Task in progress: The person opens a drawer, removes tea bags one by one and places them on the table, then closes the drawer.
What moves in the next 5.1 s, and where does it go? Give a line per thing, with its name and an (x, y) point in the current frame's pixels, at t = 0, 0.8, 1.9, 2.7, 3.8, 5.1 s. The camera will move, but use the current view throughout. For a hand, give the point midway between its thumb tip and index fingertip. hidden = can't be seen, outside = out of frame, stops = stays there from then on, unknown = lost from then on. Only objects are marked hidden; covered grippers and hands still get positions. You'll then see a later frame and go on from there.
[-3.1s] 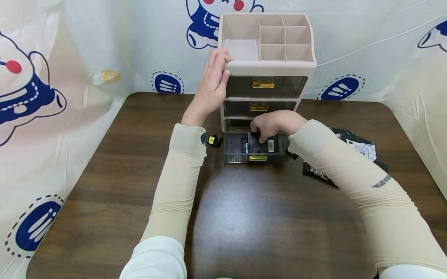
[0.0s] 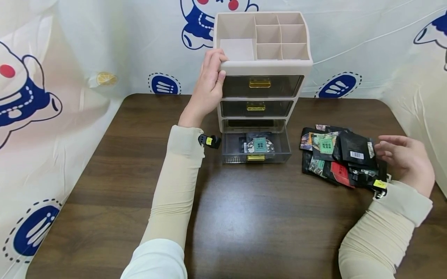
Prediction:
floral tea bag with teal label: (260, 144) (260, 144) (259, 145) (260, 144) (269, 137) (354, 137)
right hand: (374, 140) (292, 120) (243, 132) (248, 131) (262, 121) (366, 132)

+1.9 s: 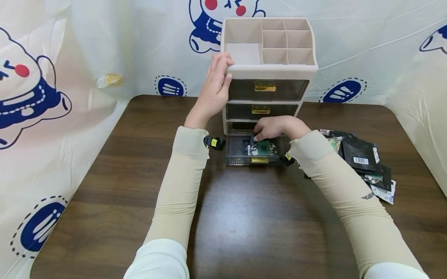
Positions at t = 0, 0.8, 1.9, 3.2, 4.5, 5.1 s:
floral tea bag with teal label: (263, 147) (265, 147) (274, 140) (359, 141) hidden (347, 151)
right hand: (248, 135) (253, 134) (267, 124) (371, 137) (303, 113) (251, 130)

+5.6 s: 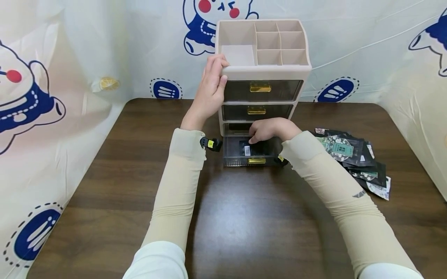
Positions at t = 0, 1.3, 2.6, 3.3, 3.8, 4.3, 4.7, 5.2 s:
black tea bag with barcode: (254, 148) (254, 147) (300, 125) (357, 133) (362, 146) (357, 149) stops
right hand: (243, 138) (245, 139) (301, 115) (363, 129) (372, 144) (367, 136) (310, 125) (256, 161)

